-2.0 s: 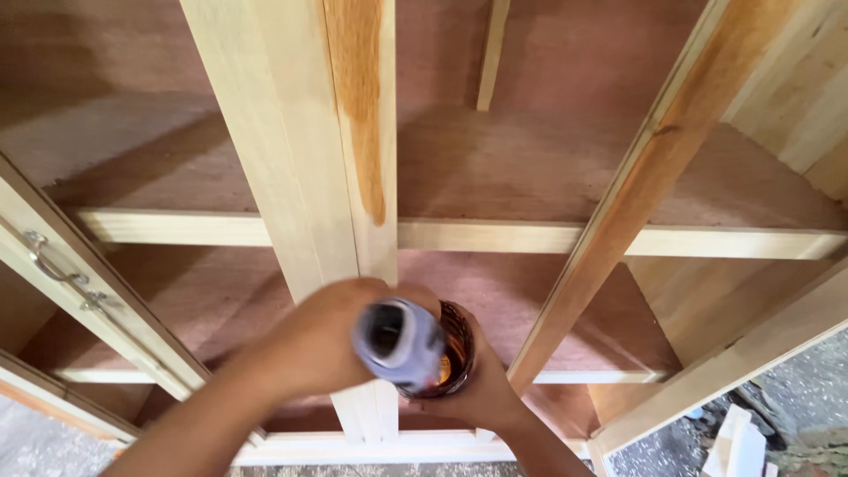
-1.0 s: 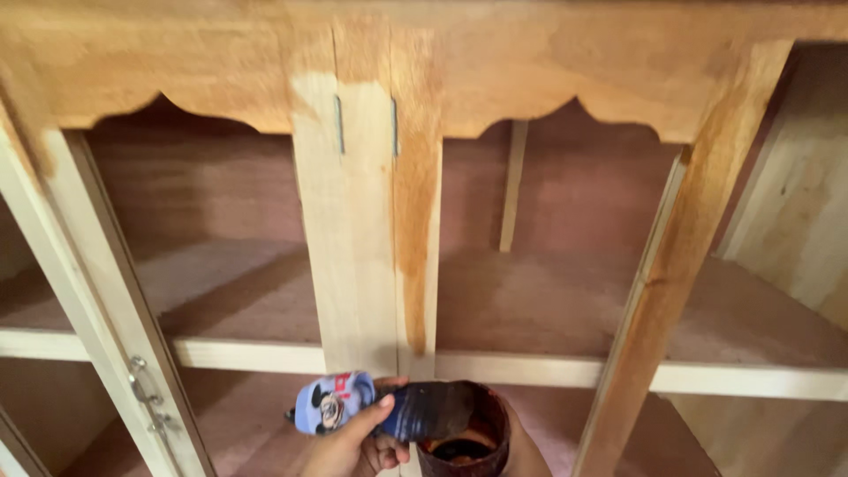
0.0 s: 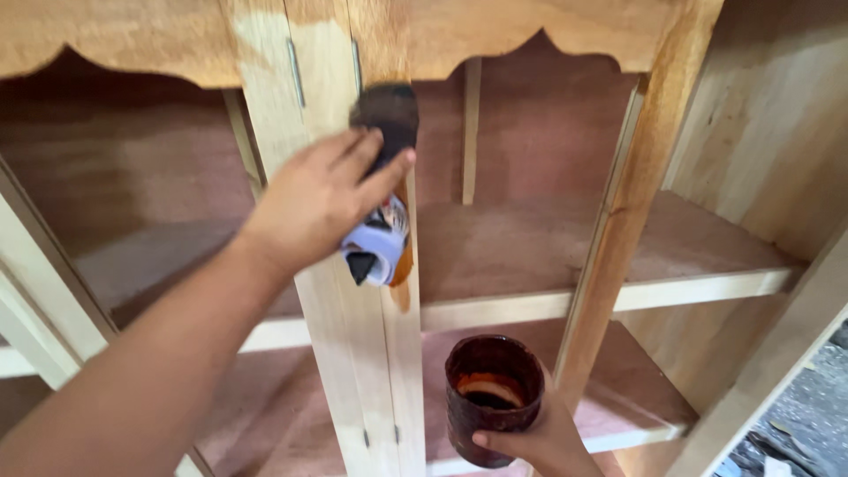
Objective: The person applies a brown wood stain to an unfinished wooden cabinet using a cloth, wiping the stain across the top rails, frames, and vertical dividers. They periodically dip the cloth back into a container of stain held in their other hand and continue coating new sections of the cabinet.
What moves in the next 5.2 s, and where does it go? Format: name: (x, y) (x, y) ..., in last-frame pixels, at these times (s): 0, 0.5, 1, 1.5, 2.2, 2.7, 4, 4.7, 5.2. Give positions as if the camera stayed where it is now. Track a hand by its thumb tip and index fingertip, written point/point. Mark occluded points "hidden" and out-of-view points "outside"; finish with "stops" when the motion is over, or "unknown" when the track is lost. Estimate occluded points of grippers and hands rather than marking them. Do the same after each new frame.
lavender and dark blue sock cloth: (380, 186) (400, 387) (397, 435) (383, 182) (395, 353) (390, 128) (404, 369) outside (394, 445)
dark brown stain container: (493, 397) (532, 466) (514, 464) (509, 439) (507, 394) (511, 390) outside outside outside
left hand: (362, 198)/(407, 154) (397, 388)/(419, 357) (401, 432)/(423, 396) (363, 203)/(393, 146) (403, 355)/(427, 312) (371, 154)/(409, 102) (400, 373)/(422, 351) (407, 476)/(433, 440) (397, 448)/(415, 408)
right hand: (478, 439)/(498, 353) outside/(537, 417) outside/(511, 421) outside/(512, 401) (589, 351)/(546, 314) (533, 374)/(503, 322) outside/(525, 457) outside outside

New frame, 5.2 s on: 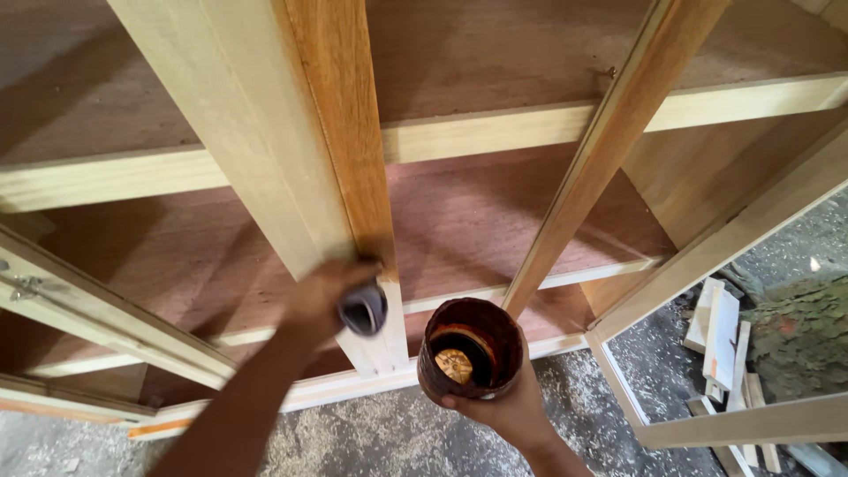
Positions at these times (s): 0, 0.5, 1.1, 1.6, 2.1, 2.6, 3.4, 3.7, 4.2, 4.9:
lavender and dark blue sock cloth: (363, 294) (359, 315) (359, 287) (376, 275) (389, 284) (389, 274) (353, 169) outside (383, 288) outside
dark brown stain container: (470, 352) (463, 345) (471, 338) (490, 325) (496, 326) (495, 322) (489, 293) (487, 278) (484, 299) (493, 277)
left hand: (366, 296)/(384, 257) (357, 298)/(360, 254) (361, 293)/(348, 253) (364, 273)/(371, 244) (378, 297)/(393, 267) (376, 280)/(395, 242) (346, 201)/(350, 137) (297, 4)/outside (380, 290)/(390, 267) outside
right hand: (446, 400)/(487, 319) (442, 392)/(479, 310) (449, 386)/(488, 304) (469, 371)/(505, 293) (475, 373)/(512, 291) (474, 369)/(516, 285) (467, 330)/(493, 252) (462, 327)/(491, 252) (461, 344)/(489, 268) (466, 334)/(510, 244)

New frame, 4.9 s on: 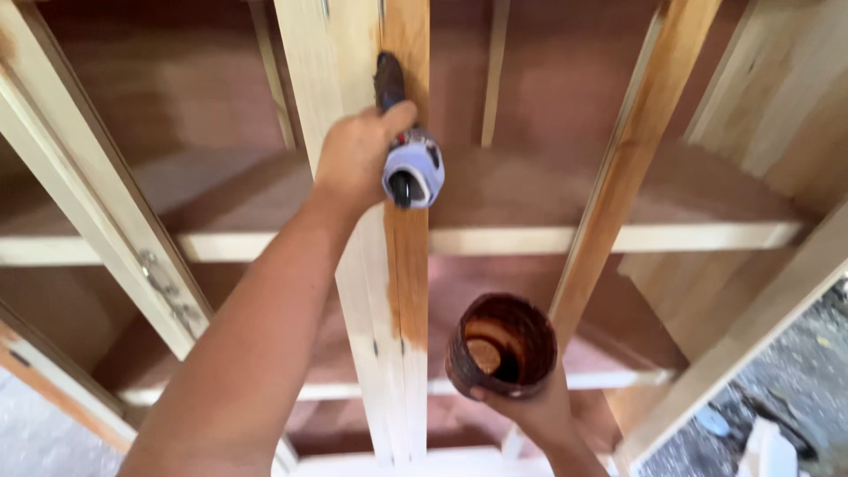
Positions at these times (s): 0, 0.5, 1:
lavender and dark blue sock cloth: (405, 143) (416, 350) (399, 353)
dark brown stain container: (501, 347) (496, 398) (505, 407)
left hand: (403, 160)/(407, 132) (412, 355)/(419, 339) (401, 356)/(408, 333)
right hand: (476, 390)/(515, 324) (474, 440)/(509, 377) (479, 450)/(512, 390)

